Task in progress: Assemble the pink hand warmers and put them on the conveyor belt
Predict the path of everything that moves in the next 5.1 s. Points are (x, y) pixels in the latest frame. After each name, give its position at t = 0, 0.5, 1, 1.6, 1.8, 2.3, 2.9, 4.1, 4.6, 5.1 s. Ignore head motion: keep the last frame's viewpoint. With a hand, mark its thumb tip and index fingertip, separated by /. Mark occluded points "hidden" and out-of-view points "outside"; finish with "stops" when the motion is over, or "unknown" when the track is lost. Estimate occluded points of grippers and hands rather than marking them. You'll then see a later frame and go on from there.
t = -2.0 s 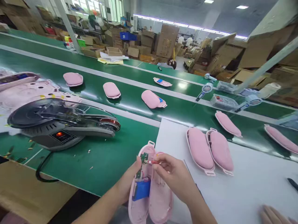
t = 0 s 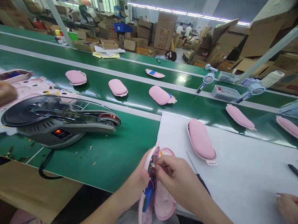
pink hand warmer: (156, 187) (158, 186) (152, 177) (153, 159) (152, 160) (155, 165) (156, 165) (175, 185) (164, 177) (168, 181)
left hand: (145, 168)/(159, 148) (156, 197)/(163, 148) (151, 168)/(148, 144) (146, 153)/(152, 143) (148, 144)/(152, 152) (149, 149)/(156, 146) (156, 148)/(152, 131) (188, 208)/(190, 179) (175, 170)/(174, 143) (179, 181)/(176, 143)
right hand: (161, 170)/(161, 179) (163, 169)/(167, 178) (169, 184)/(174, 162) (165, 164)/(164, 155) (163, 167)/(164, 155) (158, 173)/(165, 157) (161, 165)/(160, 151) unknown

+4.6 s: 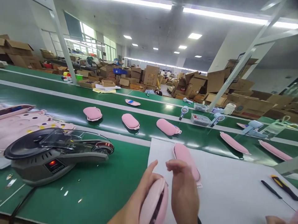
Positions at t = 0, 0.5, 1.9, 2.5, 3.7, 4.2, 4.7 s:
pink hand warmer: (155, 202) (156, 205) (152, 194) (155, 193) (163, 128) (173, 129) (173, 129)
pink hand warmer: (130, 122) (130, 122) (130, 122) (130, 122) (130, 122) (135, 129) (125, 137)
left hand: (160, 187)/(161, 164) (160, 189)/(162, 164) (137, 188)/(142, 178) (137, 183)/(141, 171) unknown

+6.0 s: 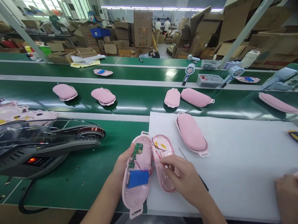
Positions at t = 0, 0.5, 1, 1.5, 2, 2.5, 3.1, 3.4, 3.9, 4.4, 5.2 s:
pink hand warmer: (148, 171) (146, 176) (146, 176) (149, 180) (153, 184) (151, 187) (153, 190) (155, 191) (154, 178) (153, 178) (143, 177)
left hand: (136, 143)/(152, 149) (133, 145)/(156, 151) (134, 150)/(152, 151) (141, 155)/(153, 140) (138, 149)/(153, 141) (140, 151)/(153, 141) (142, 164)/(154, 142) (143, 160)/(155, 143) (144, 166)/(139, 140) (145, 164)/(138, 140) (141, 163)/(145, 149)
right hand: (166, 165)/(158, 164) (150, 156)/(146, 159) (152, 160)/(153, 169) (152, 159)/(151, 169) (157, 145)/(155, 149) (158, 152)/(155, 159) (155, 167)/(160, 175) (153, 163)/(157, 173) (180, 176)/(181, 163) (193, 174)/(198, 174) (149, 192)/(156, 174)

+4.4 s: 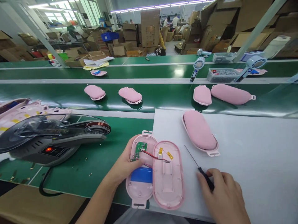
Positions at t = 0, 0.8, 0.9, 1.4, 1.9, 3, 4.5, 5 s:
pink hand warmer: (154, 172) (147, 167) (148, 166) (153, 172) (156, 169) (152, 169) (149, 170) (189, 182)
left hand: (147, 158)/(141, 136) (143, 158)/(147, 144) (141, 156)/(148, 147) (142, 156)/(147, 138) (139, 160)/(149, 139) (138, 158)/(147, 144) (150, 162)/(145, 135) (199, 191)/(191, 153)
right hand: (199, 173)/(205, 174) (150, 187)/(158, 169) (156, 185)/(163, 162) (162, 182)/(165, 157) (167, 178)/(169, 156) (162, 181)/(165, 158) (151, 178)/(156, 162) unknown

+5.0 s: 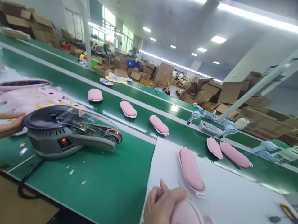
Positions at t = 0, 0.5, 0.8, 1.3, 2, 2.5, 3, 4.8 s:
pink hand warmer: (185, 213) (159, 201) (164, 213) (159, 189) (151, 184) (149, 182) (157, 187) (167, 121)
pink hand warmer: (128, 110) (128, 110) (128, 110) (128, 110) (128, 110) (128, 110) (128, 110) (144, 113)
left hand: (194, 223)/(189, 185) (174, 217)/(164, 162) (174, 220)/(177, 172) (150, 193)/(156, 184) (141, 183)/(145, 174) (143, 180)/(148, 176) (146, 179)/(151, 177) unknown

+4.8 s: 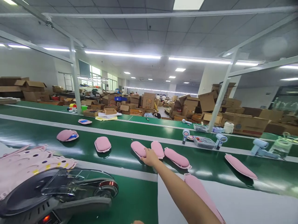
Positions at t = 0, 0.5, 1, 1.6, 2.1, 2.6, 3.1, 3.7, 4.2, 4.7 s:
pink hand warmer: (139, 149) (137, 154) outside outside outside outside outside outside outside outside
right hand: (142, 152)/(144, 148) (137, 161)/(140, 156) outside outside outside outside outside outside (167, 204)/(165, 205) outside

